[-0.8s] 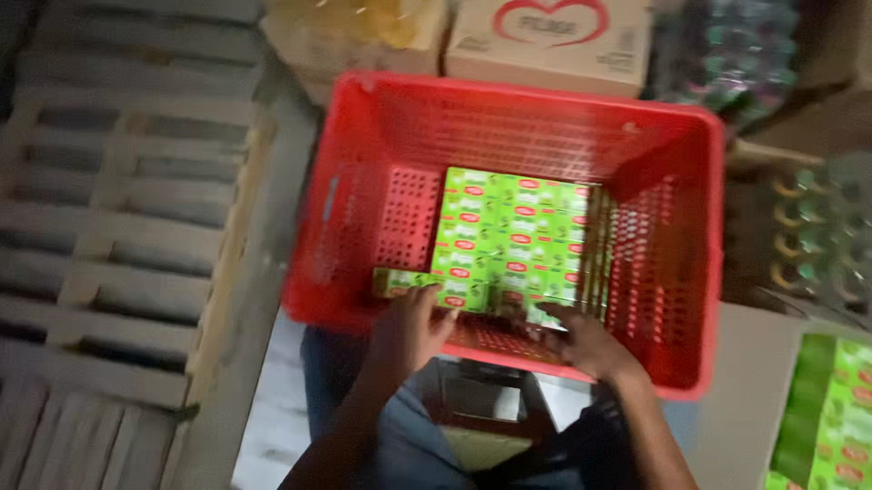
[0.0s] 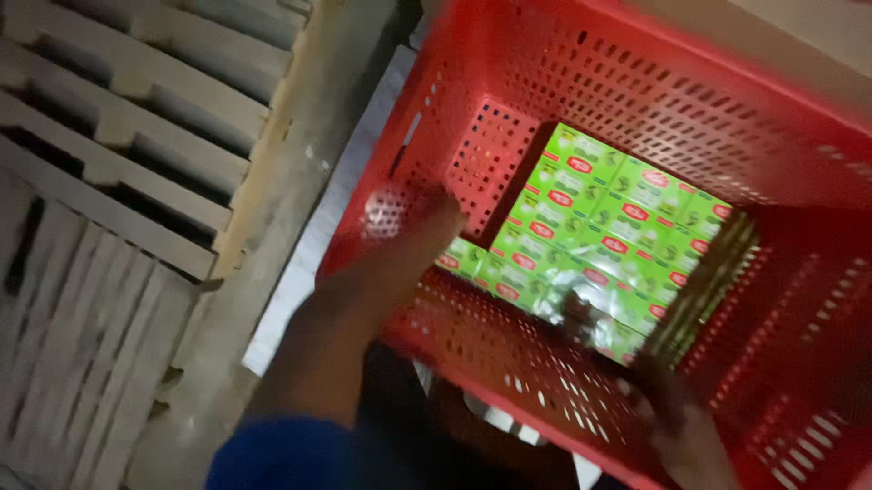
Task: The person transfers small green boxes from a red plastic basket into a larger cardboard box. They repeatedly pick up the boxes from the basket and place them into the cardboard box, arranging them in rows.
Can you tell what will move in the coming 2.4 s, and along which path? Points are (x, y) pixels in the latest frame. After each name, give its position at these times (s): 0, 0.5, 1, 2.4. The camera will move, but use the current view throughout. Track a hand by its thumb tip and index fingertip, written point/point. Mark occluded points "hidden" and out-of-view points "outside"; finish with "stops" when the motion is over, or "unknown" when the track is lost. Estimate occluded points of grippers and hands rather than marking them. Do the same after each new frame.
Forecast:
small green box: (461, 257) (458, 255) (486, 225) outside
left hand: (452, 221)/(470, 220) (451, 237)/(465, 228) (477, 230)/(485, 208) outside
right hand: (635, 407)/(646, 395) (636, 391)/(634, 378) (632, 395)/(641, 363) outside

